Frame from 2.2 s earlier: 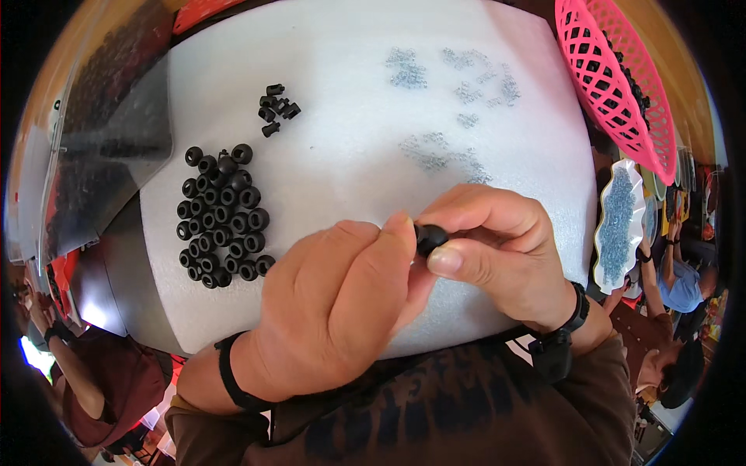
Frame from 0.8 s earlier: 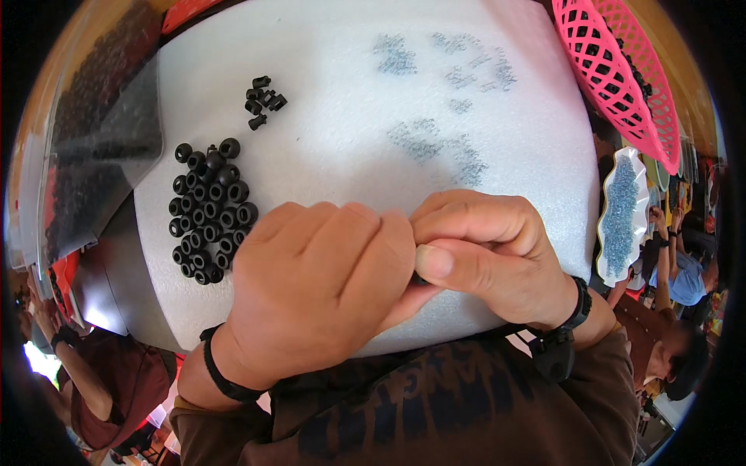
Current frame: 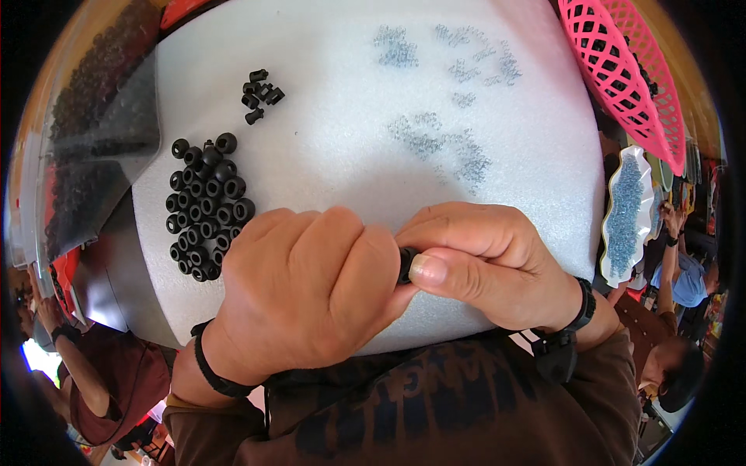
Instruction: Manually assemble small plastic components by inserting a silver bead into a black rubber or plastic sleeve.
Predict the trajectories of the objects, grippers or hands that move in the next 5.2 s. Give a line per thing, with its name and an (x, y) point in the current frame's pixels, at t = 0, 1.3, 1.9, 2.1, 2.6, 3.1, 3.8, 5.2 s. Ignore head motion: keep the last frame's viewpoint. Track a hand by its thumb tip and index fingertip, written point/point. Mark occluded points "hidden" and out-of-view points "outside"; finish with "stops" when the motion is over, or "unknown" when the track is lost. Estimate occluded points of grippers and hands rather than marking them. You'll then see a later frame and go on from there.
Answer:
black round plastic sleeve: (406, 264) (393, 301) (392, 306) (388, 311) (382, 287) (386, 298) (387, 294) (361, 283)
left hand: (387, 269)/(362, 244) (396, 302)/(346, 291) (400, 305)/(344, 293) (391, 306)/(343, 292) (385, 291)/(337, 280) (385, 293)/(335, 283) (395, 317)/(352, 279) (389, 295)/(325, 284)
right hand: (426, 261)/(398, 277) (412, 287)/(385, 315) (413, 295)/(385, 322) (411, 294)/(385, 323) (413, 297)/(378, 325) (400, 300)/(388, 322) (409, 283)/(385, 319) (425, 273)/(369, 314)

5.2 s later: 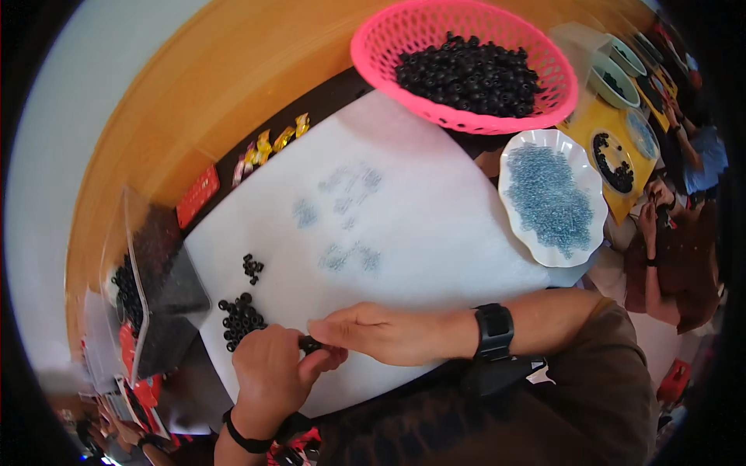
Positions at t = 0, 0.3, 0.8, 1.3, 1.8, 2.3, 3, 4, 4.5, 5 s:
black round plastic sleeve: (309, 344) (368, 167) hidden hidden hidden hidden hidden hidden hidden hidden
black round plastic sleeve: (245, 299) (245, 299) (245, 299) (245, 299) (245, 299) (246, 299) (323, 325) (326, 330) (337, 401) (336, 397)
left hand: (334, 350)/(298, 349) (338, 164)/(343, 190) (269, 259)/(275, 252) (227, 298)/(226, 294) (239, 304)/(237, 298) (250, 300)/(243, 294) (333, 347)/(316, 313) (331, 344)/(316, 318) (316, 321)/(310, 297) (340, 290)/(347, 270)
right hand: (320, 329)/(324, 361) (317, 306)/(329, 330) (316, 308)/(348, 339) (332, 318)/(354, 346) (336, 329)/(360, 347) (333, 328)/(354, 350) (333, 308)/(319, 326) (330, 308)/(321, 333) (341, 395)/(336, 407) (344, 399)/(336, 409)

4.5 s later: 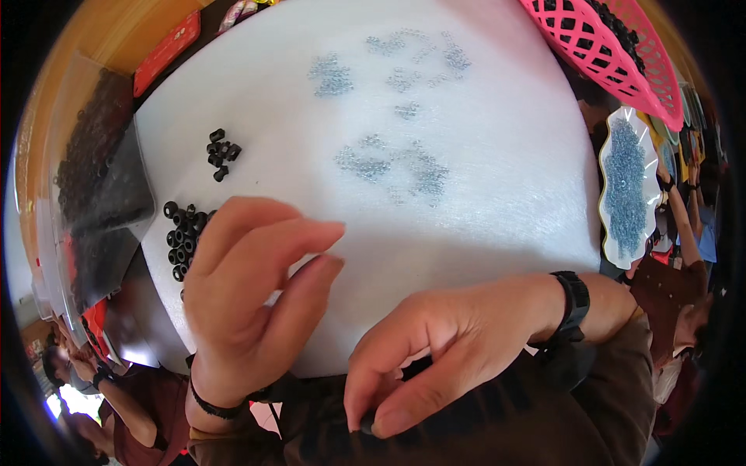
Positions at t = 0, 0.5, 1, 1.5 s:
black round plastic sleeve: (369, 424) (369, 421) (389, 318) (392, 298)
left hand: (326, 267)/(329, 229) (364, 212)/(387, 184) (395, 242)/(389, 200) (323, 234)/(314, 222)
right hand: (382, 422)/(358, 422) (393, 434)/(359, 427) (416, 299)/(369, 300) (424, 281)/(374, 278)

